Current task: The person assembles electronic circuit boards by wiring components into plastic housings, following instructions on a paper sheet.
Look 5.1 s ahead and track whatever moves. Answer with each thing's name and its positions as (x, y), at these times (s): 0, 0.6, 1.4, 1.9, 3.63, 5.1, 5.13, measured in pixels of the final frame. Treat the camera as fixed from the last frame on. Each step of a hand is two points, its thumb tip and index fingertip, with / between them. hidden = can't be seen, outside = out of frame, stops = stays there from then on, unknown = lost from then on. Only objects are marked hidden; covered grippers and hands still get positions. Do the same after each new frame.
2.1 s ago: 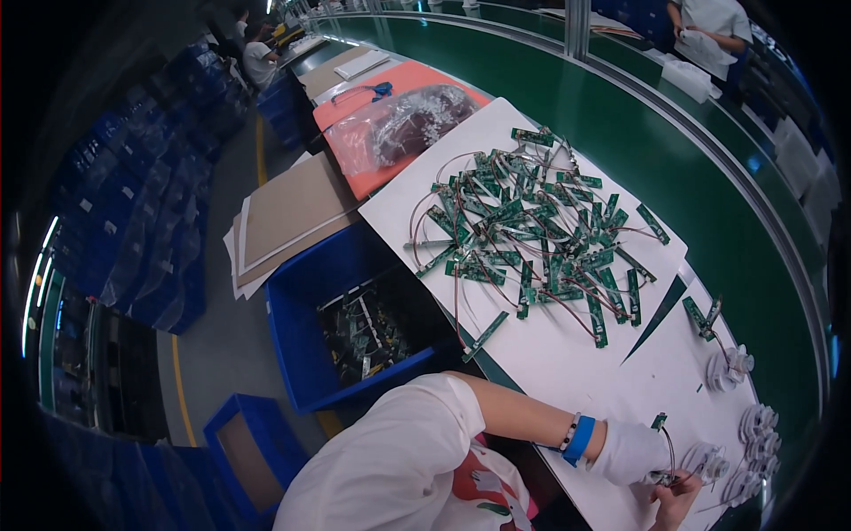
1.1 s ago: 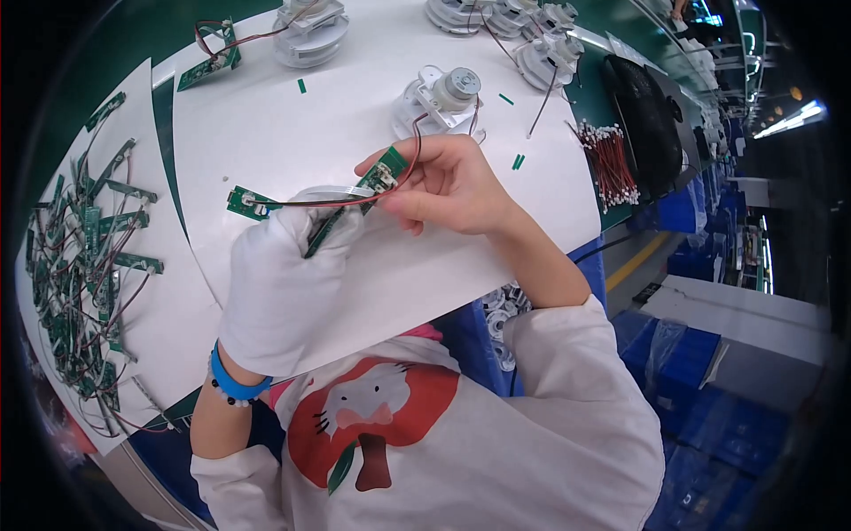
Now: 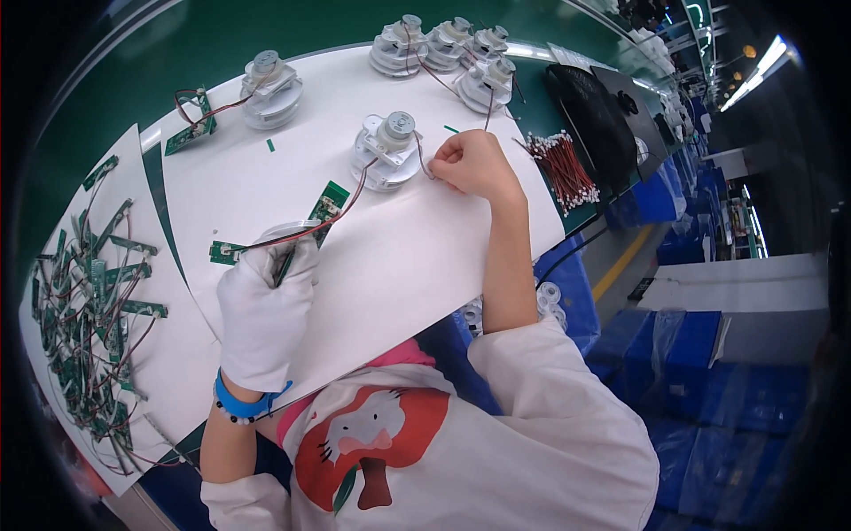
green circuit board pair with red-black wires: (316, 219) (322, 210) (325, 206) (331, 198) (322, 217) (366, 183) (366, 181)
left hand: (306, 246)/(304, 241) (305, 245)/(302, 239) (305, 243)/(305, 238) (305, 240)/(301, 229) (288, 248)/(291, 218) (330, 249)/(329, 239) (328, 249)/(328, 239)
right hand: (435, 163)/(443, 166) (442, 167)/(451, 164) (445, 131)/(441, 117) (351, 166)/(331, 152) (353, 194)/(355, 188) (385, 180)/(379, 170) (387, 180)/(380, 169)

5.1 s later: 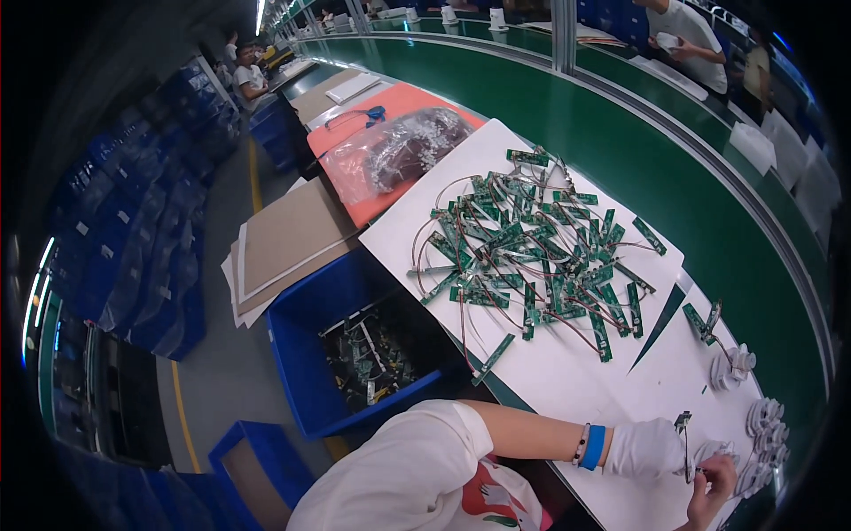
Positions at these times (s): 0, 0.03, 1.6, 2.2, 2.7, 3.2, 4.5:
green circuit board pair with red-black wires: (687, 454) (688, 453) (691, 428) (697, 409) (693, 407) stops
white plastic housing with motor: (715, 458) (715, 458) (758, 401) (743, 353) stops
left hand: (667, 464)/(671, 460) (667, 463)/(671, 460) (676, 430)/(672, 422) (667, 425)/(666, 417) (662, 400)/(660, 391) (608, 384)/(617, 372) (627, 458)/(645, 454)
right hand: (701, 469)/(706, 463) (701, 470)/(706, 463) (743, 402)/(768, 394) (730, 351)/(753, 340) (729, 382)/(763, 379) (724, 385)/(753, 379) (754, 445)/(767, 442)

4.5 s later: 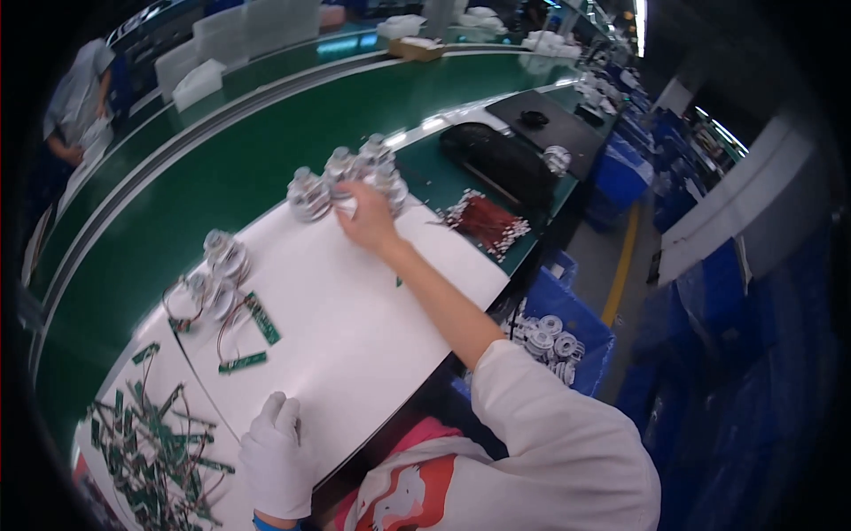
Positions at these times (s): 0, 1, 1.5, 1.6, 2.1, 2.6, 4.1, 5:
green circuit board pair with red-black wires: (210, 465) (210, 465) (214, 474) (210, 472) (221, 440) (310, 373) (300, 360) (307, 365)
white plastic housing with motor: (310, 195) (295, 261) (315, 243) (312, 245) (314, 244) (307, 249) (298, 263) (306, 253)
left hand: (296, 426)/(291, 406) (288, 406)/(285, 390) (226, 486)/(219, 478) (223, 492)/(214, 483) (229, 471)/(224, 470) (276, 337)/(274, 341) (284, 397)/(280, 377) (348, 415)/(331, 405)
right hand: (341, 206)/(342, 185) (325, 252)/(331, 264) (331, 240)/(335, 251) (327, 242)/(333, 253) (328, 241)/(333, 253) (325, 259)/(325, 271) (304, 298)/(297, 309) (310, 301)/(306, 310)

